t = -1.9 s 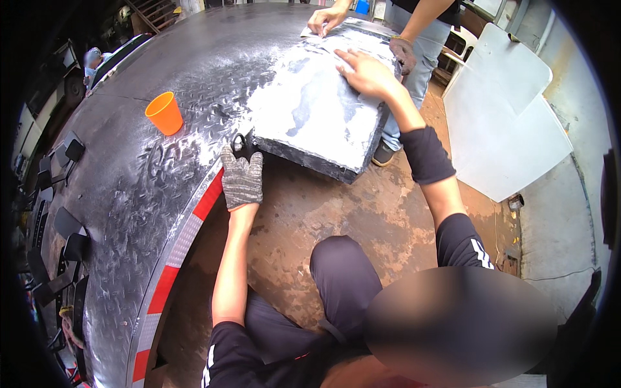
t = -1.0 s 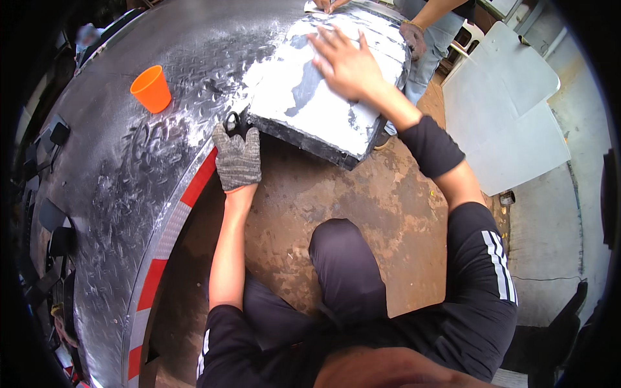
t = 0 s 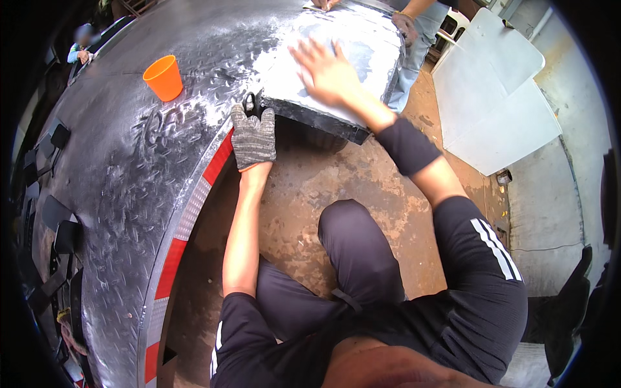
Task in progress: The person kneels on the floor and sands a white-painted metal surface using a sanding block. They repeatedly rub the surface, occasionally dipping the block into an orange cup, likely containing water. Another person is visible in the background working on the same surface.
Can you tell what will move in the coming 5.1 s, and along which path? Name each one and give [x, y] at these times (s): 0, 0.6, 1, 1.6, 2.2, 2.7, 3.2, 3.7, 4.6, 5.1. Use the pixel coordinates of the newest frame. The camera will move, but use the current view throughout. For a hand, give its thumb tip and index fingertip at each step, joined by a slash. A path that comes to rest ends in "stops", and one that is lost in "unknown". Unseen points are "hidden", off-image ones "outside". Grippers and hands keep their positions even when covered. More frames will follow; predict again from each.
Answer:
folded sandpaper sheet: [315, 66] [351, 45] [352, 38] [353, 78] [344, 94] [341, 112] [347, 95] [338, 97] [336, 109] [329, 104]
left hand: [270, 116]/[269, 102] [272, 121]/[277, 107] [273, 115]/[268, 102] [275, 116]/[254, 100] [272, 120]/[262, 103] [274, 119]/[263, 103] [274, 111]/[261, 100] [269, 123]/[270, 111] [273, 120]/[260, 107] [268, 117]/[266, 103]
right hand: [302, 72]/[296, 47] [333, 47]/[332, 26] [334, 37]/[331, 16] [341, 90]/[323, 69] [328, 98]/[319, 79] [337, 128]/[329, 103] [360, 94]/[335, 79] [341, 98]/[323, 83] [344, 98]/[325, 85] [337, 97]/[320, 84]

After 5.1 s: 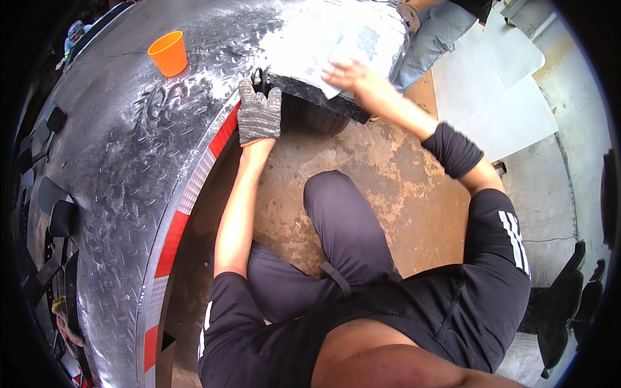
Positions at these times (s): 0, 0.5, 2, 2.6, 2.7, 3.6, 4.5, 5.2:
folded sandpaper sheet: [337, 83] [339, 85] [340, 85] [339, 81] [363, 46] [398, 21] stops
left hand: [276, 93]/[275, 80] [276, 94]/[265, 78] [279, 92]/[279, 80] [275, 91]/[268, 78] [279, 90]/[266, 73] [255, 106]/[232, 91] [266, 131]/[248, 103] [295, 170]/[291, 155]
right hand: [345, 77]/[329, 63] [355, 81]/[330, 68] [355, 74]/[335, 66] [343, 81]/[330, 74] [349, 65]/[342, 60] [355, 50]/[344, 32] [354, 92]/[335, 68] [376, 74]/[361, 53]

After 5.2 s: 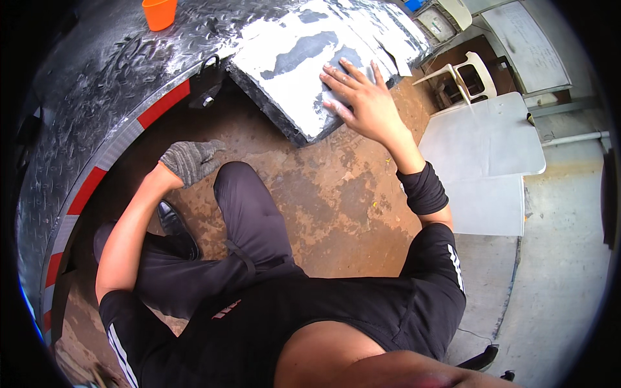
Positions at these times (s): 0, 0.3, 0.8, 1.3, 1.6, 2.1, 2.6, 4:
folded sandpaper sheet: [397, 57] [397, 57] [369, 78] [333, 89] [346, 82] [351, 64] [355, 68] [352, 77]
left hand: [215, 162]/[219, 146] [224, 167]/[226, 148] [220, 212]/[233, 197] [211, 237]/[227, 219] [201, 217]/[216, 207] [200, 214]/[214, 202] [201, 218]/[216, 206] [183, 181]/[194, 167]
right hand: [333, 101]/[331, 74] [379, 98]/[385, 50] [387, 87]/[372, 75] [355, 88]/[325, 74] [334, 95]/[330, 67] [343, 86]/[331, 61] [341, 94]/[333, 69] [350, 92]/[338, 79]

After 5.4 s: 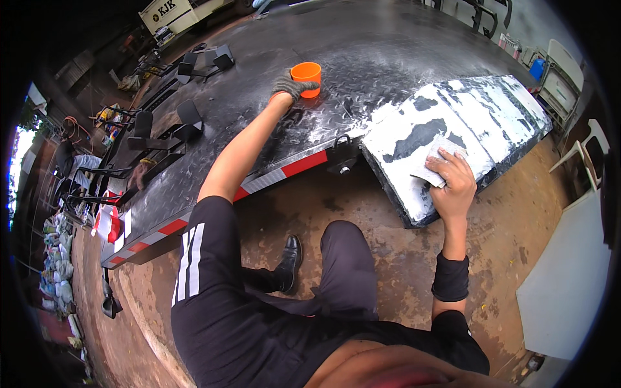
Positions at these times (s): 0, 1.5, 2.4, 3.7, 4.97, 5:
orange plastic cup: [307, 80] [321, 210] [338, 210] [334, 205] [329, 197] [330, 197]
folded sandpaper sheet: [436, 162] [348, 226] [352, 220] [347, 214] [410, 257] [415, 256]
left hand: [317, 84]/[306, 73] [321, 220]/[318, 196] [336, 216]/[335, 203] [338, 217]/[334, 193] [338, 209]/[330, 188] [338, 210]/[330, 188]
right hand: [443, 178]/[434, 166] [345, 216]/[341, 210] [344, 211]/[343, 207] [342, 216]/[347, 208] [407, 252]/[416, 250] [412, 252]/[421, 251]

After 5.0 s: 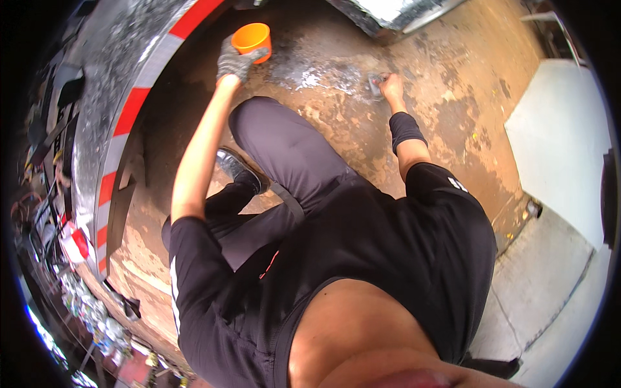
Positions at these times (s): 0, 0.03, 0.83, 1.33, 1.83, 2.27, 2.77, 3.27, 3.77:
orange plastic cup: [252, 44] [252, 43] [111, 34] [105, 40] stops
folded sandpaper sheet: [376, 84] [383, 83] [459, 81] outside outside outside outside outside outside
left hand: [268, 52]/[250, 35] [269, 52]/[249, 34] [123, 29]/[103, 37] [117, 53]/[75, 76] [177, 79]/[130, 68] [250, 106]/[242, 73] [242, 110]/[238, 74] [244, 107]/[244, 73] [244, 112]/[245, 76]
right hand: [372, 80]/[382, 76] [379, 79]/[388, 77] [460, 84]/[465, 80] outside outside outside outside outside outside

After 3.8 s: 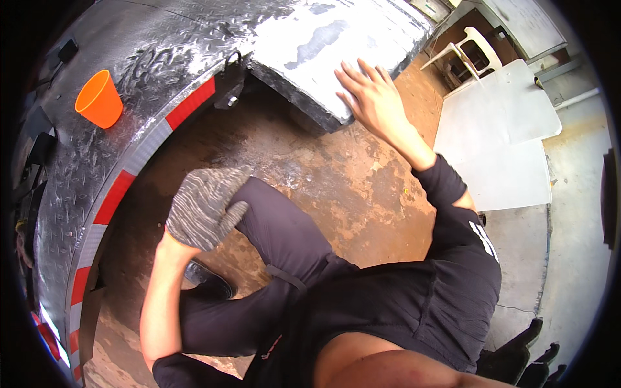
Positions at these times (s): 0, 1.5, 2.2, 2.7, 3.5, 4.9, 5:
folded sandpaper sheet: [359, 85] [355, 58] [358, 46] [357, 55] [357, 76] [367, 43] [343, 76]
left hand: [243, 208]/[247, 173] [246, 204]/[254, 170] [233, 216]/[239, 180] [225, 215]/[235, 176] [237, 222]/[248, 185] [245, 220]/[261, 183] [243, 223]/[258, 186]
right hand: [339, 92]/[340, 70] [319, 72]/[327, 41] [330, 53]/[333, 23] [336, 58]/[334, 29] [334, 72]/[330, 42] [342, 48]/[338, 22] [327, 78]/[317, 52]

